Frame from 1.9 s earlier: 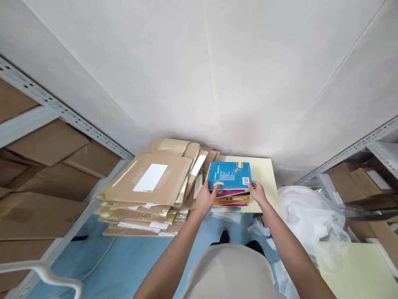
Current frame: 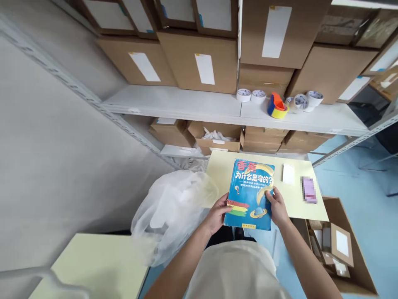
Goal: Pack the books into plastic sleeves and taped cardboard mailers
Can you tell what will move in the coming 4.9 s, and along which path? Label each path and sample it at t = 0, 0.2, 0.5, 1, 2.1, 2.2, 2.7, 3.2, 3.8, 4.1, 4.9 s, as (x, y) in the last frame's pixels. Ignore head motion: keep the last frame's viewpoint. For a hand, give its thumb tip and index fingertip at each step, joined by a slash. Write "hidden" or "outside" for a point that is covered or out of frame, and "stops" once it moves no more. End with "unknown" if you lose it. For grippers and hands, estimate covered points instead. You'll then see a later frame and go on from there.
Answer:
blue children's book: (250, 194) (254, 188) (257, 186) (263, 184) (266, 177) (267, 178) (266, 182) (268, 172) (267, 169) (264, 172) (236, 176)
left hand: (234, 207)/(239, 193) (234, 197)/(238, 192) (233, 192)/(237, 192) (239, 185)/(244, 185) (249, 180)/(250, 179) (251, 185)/(250, 181) (249, 188)/(249, 188) (254, 177)/(261, 180) (257, 170)/(257, 174) (255, 170)/(251, 168) (228, 181)/(224, 179)
right hand: (266, 191)/(265, 186) (268, 184)/(269, 183) (274, 176)/(273, 178) (280, 163)/(281, 152) (288, 156)/(285, 156) (288, 156)/(286, 156) (289, 156)/(286, 153) (283, 149)/(280, 150) (293, 160)/(288, 156) (282, 181)/(277, 170) (243, 177)/(244, 173)

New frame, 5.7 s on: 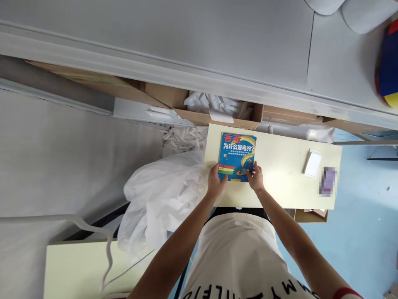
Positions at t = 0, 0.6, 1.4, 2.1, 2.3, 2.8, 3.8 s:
orange and blue tape dispenser: hidden hidden outside (298, 169) (295, 166) (293, 164) (295, 168)
left hand: (226, 174)/(221, 163) (223, 173)/(221, 161) outside (301, 179)/(293, 172) (297, 176)/(288, 169) (298, 177)/(287, 167) (185, 228)/(193, 215)
right hand: (246, 170)/(253, 161) (245, 167)/(252, 156) outside (300, 180)/(302, 171) (298, 177)/(300, 168) (296, 175)/(300, 167) (201, 213)/(192, 207)

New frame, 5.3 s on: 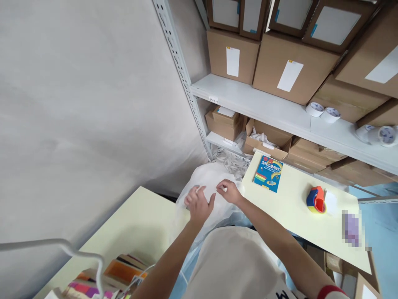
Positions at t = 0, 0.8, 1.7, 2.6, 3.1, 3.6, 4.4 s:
blue children's book: (268, 174) (268, 174) (268, 174) (269, 170) (279, 163) (295, 199) (288, 208)
translucent white plastic sleeve: (213, 189) (279, 187) (275, 202) (267, 195) stops
left hand: (213, 193)/(205, 187) (253, 186)/(253, 177) (264, 205)/(263, 192) (257, 176)/(257, 173) (264, 166)/(263, 165) (279, 201)/(281, 201) (272, 211)/(274, 202)
right hand: (219, 190)/(214, 189) (327, 194)/(324, 192) (295, 218)/(297, 208) (273, 182)/(274, 178) (286, 172)/(286, 173) (308, 207)/(306, 209) (295, 218)/(298, 214)

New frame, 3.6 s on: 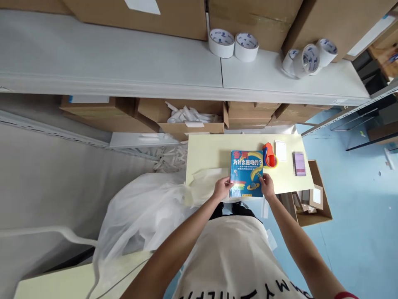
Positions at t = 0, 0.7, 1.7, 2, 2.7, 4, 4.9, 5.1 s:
blue children's book: (246, 174) (248, 180) (245, 176) (235, 177) (234, 177) (222, 181) (210, 162) (205, 155)
translucent white plastic sleeve: (215, 184) (215, 184) (236, 177) (231, 180) (232, 180) (222, 181) (212, 164) (206, 158)
right hand: (259, 175)/(260, 176) (254, 186)/(257, 178) (241, 191)/(239, 180) (229, 197)/(225, 183) (243, 181)/(243, 174) (228, 190)/(231, 180) (223, 180)/(227, 169) (218, 171)/(222, 161)

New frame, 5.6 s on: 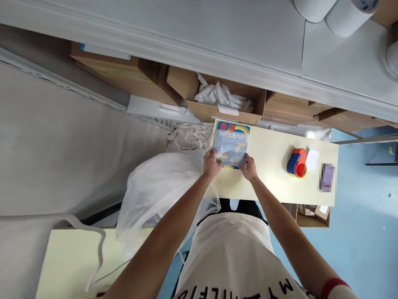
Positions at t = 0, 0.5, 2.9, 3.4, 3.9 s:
left hand: (220, 161)/(216, 148) (234, 191)/(233, 183) outside unknown
right hand: (239, 165)/(244, 153) (260, 188)/(261, 176) outside outside outside

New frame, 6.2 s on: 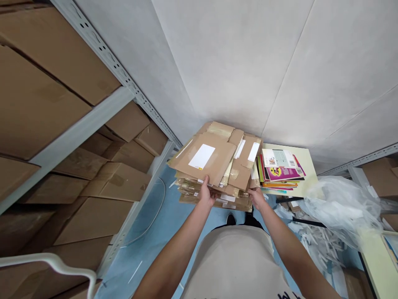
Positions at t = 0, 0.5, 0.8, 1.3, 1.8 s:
left hand: (209, 176)/(212, 182) (211, 175)/(213, 178) (221, 175)/(219, 176) (221, 172)/(217, 172) (220, 172)/(215, 173)
right hand: (246, 188)/(247, 186) (243, 191)/(244, 184) (245, 189)/(246, 181) (257, 200)/(256, 190) (258, 195)/(261, 181)

